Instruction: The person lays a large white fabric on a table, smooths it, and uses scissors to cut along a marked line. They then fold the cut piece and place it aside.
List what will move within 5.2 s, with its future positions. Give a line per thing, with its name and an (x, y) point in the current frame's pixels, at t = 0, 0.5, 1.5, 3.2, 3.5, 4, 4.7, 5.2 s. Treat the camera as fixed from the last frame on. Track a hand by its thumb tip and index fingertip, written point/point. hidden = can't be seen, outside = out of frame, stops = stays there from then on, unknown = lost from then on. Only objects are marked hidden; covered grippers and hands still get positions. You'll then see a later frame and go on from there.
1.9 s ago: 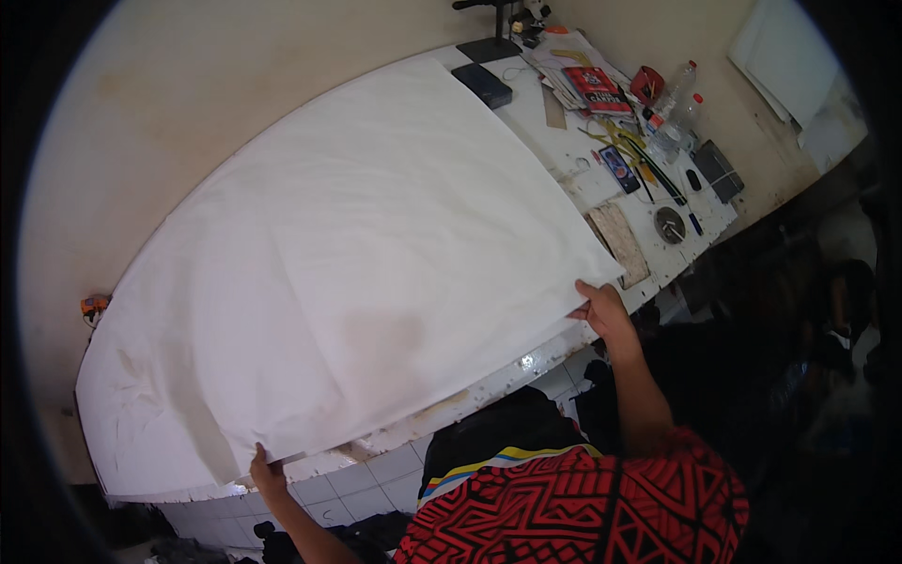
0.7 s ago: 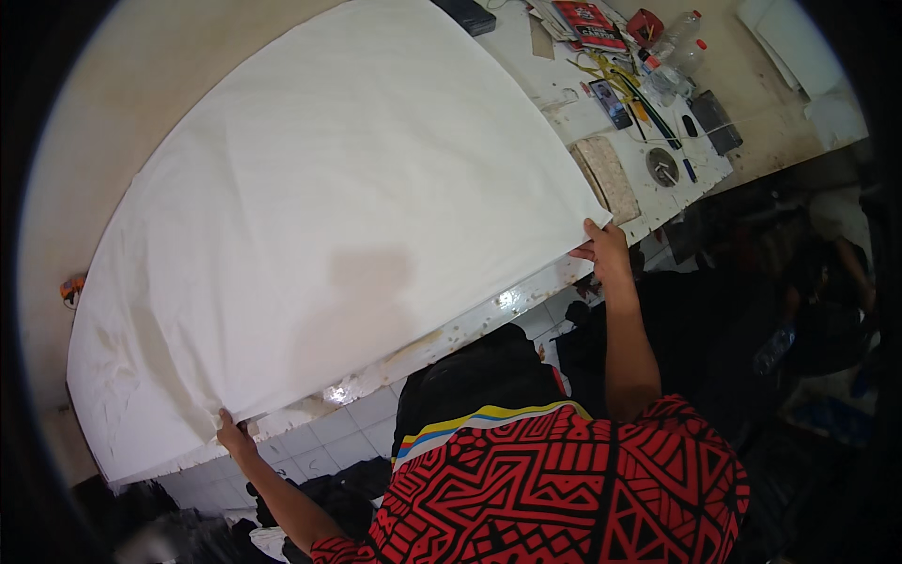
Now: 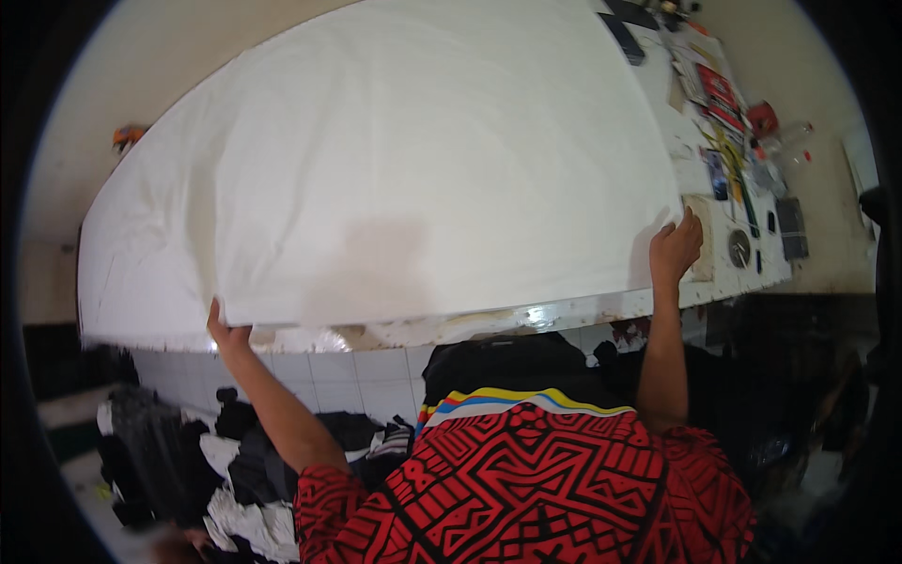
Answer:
large white fabric: (338, 183) (313, 199) (435, 125) (432, 69) (410, 87) (426, 72) (406, 67) (333, 150)
dark grey block weight: (623, 39) (623, 39) (623, 39) (623, 39) (623, 39) (623, 39) (623, 39) (616, 21)
left hand: (213, 297)/(225, 288) (227, 310)/(235, 324) (470, 244)/(460, 205) (523, 86)/(509, 62) (499, 53)/(484, 39) (452, 2)/outside (515, 5)/outside (609, 97)/(613, 83)
right hand: (672, 228)/(693, 213) (653, 227)/(664, 205) (634, 217)/(647, 191) (593, 28)/(594, 27) (575, 2)/(583, 3) outside (589, 11)/(595, 6) (607, 20)/(610, 16)

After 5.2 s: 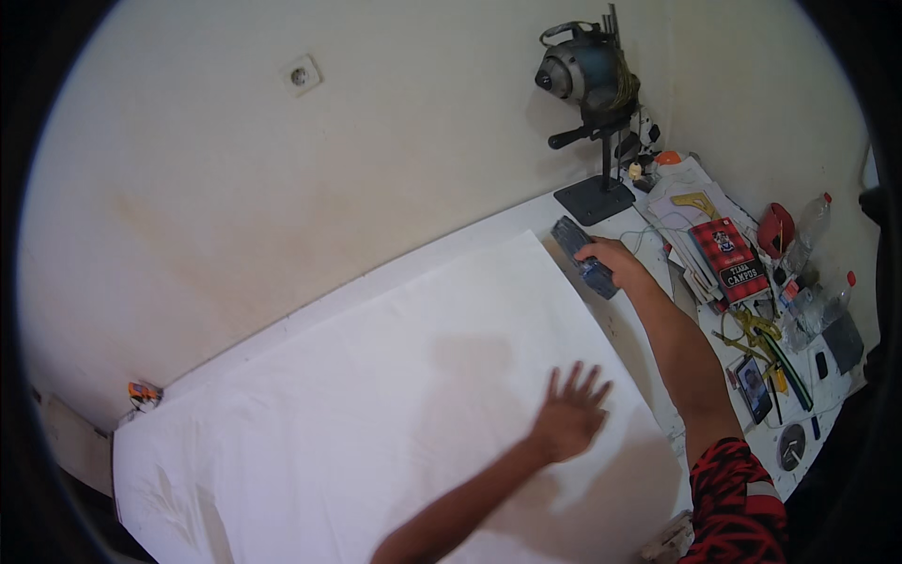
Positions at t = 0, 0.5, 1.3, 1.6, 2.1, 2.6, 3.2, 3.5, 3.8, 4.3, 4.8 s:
dark grey block weight: (585, 257) (520, 240) (534, 264) (534, 264) (534, 264) (534, 264) (534, 264) (534, 264) (534, 264) hidden hidden
beige wrapped brick weight: (668, 541) (668, 541) (668, 541) (668, 541) (677, 545) (684, 563) outside outside outside hidden hidden
left hand: (601, 411)/(603, 379) (596, 496)/(597, 463) outside/(599, 544) outside outside outside outside outside outside outside outside
right hand: (572, 265)/(575, 240) (501, 276)/(518, 249) (646, 458)/(631, 431) (668, 482)/(681, 439) outside/(687, 524) outside/(689, 540) outside outside outside outside (156, 556)/(146, 544)

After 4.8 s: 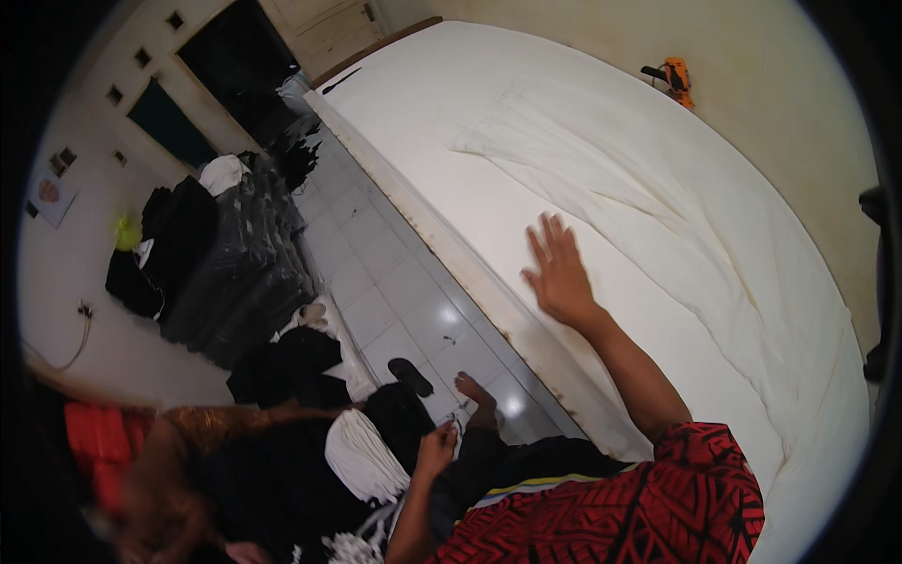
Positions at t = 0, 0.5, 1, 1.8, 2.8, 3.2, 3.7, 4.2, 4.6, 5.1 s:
large white fabric: (705, 233) (705, 233) (659, 252) (595, 177) (601, 194) (599, 184) (615, 209) (612, 196) (600, 197) (599, 206)
left hand: (455, 431)/(452, 423) (423, 150)/(431, 150) (534, 105)/(536, 114) outside (566, 18)/(579, 16) (563, 11)/(574, 5) (563, 47)/(574, 42) (558, 53)/(565, 43) (529, 61)/(534, 63) (474, 78)/(476, 85)
right hand: (526, 273)/(533, 233) (542, 200)/(537, 205) (556, 167)/(566, 166) (368, 65)/(398, 75) (373, 122)/(382, 134) (362, 148)/(367, 162) (375, 156)/(377, 165) (373, 158)/(373, 164) (381, 151)/(381, 158) (397, 162)/(396, 171)

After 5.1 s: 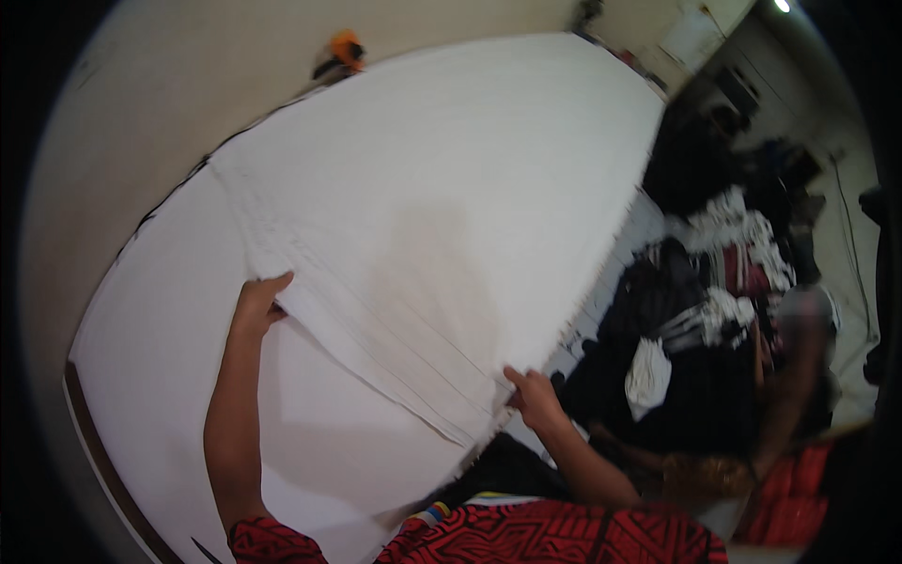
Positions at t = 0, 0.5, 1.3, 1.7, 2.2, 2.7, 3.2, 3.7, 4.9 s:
large white fabric: (465, 183) (494, 194) (543, 178) (542, 178) (538, 183) (518, 192) (557, 159) (577, 137) (426, 205)
left hand: (288, 275)/(285, 285) (388, 369)/(382, 375) (396, 412)/(392, 432) (410, 411)/(400, 430) (409, 416)/(398, 432) (409, 421)/(395, 439) (512, 262)/(488, 250) (531, 186)/(512, 172) (586, 145)/(571, 134)
right hand: (506, 370)/(506, 376) (534, 302)/(526, 312) (591, 216)/(586, 224) (594, 217)/(595, 223) (591, 228)/(595, 236) (592, 233)/(591, 244) (619, 171)/(613, 173) (623, 160)/(617, 165) (627, 137)/(622, 126)

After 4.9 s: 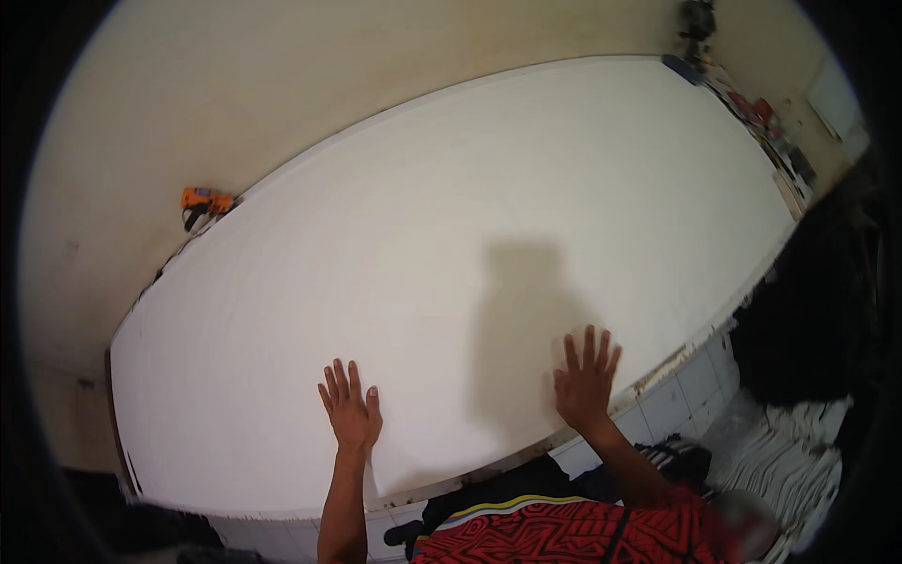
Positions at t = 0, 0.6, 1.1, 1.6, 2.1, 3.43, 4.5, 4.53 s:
left hand: (372, 392)/(351, 366) (527, 430)/(512, 403) (476, 429)/(457, 406) (323, 459)/(298, 452) (289, 470)/(272, 461) (199, 483)/(192, 479) (189, 505)/(190, 505) (180, 503)/(179, 502)
right hand: (554, 374)/(567, 339) (453, 129)/(447, 109) (373, 131)/(369, 113) (298, 183)/(302, 170) (230, 227)/(231, 214) (157, 298)/(158, 285) (196, 488)/(184, 472) (195, 489)/(183, 473)

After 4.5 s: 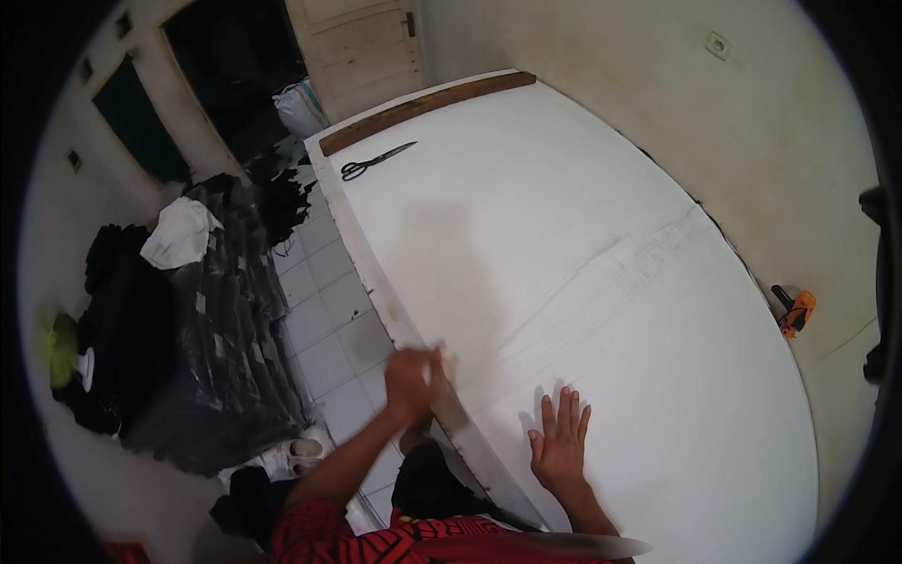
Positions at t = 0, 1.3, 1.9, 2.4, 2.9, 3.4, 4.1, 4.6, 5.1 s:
large white fabric: (676, 437) (676, 437) (671, 488) (667, 484) (667, 453) stops
large black scissors: (374, 161) (482, 372) (486, 499) (448, 476) (470, 464) (469, 466) (506, 446) (540, 427) (552, 420)
left hand: (436, 359)/(435, 354) (475, 367)/(477, 389) (479, 366)/(476, 352) (498, 368)/(489, 366) (483, 438)/(501, 434) (480, 437)/(494, 442) (475, 440)/(494, 442) (477, 438)/(494, 439) (527, 395)/(544, 383)
right hand: (526, 435)/(544, 401) (467, 416)/(465, 401) (435, 508)/(449, 501) (401, 502)/(420, 496) (423, 469)/(432, 475) (420, 463)/(428, 477) (467, 448)/(461, 461) (501, 433)/(490, 449) (527, 419)/(511, 441)

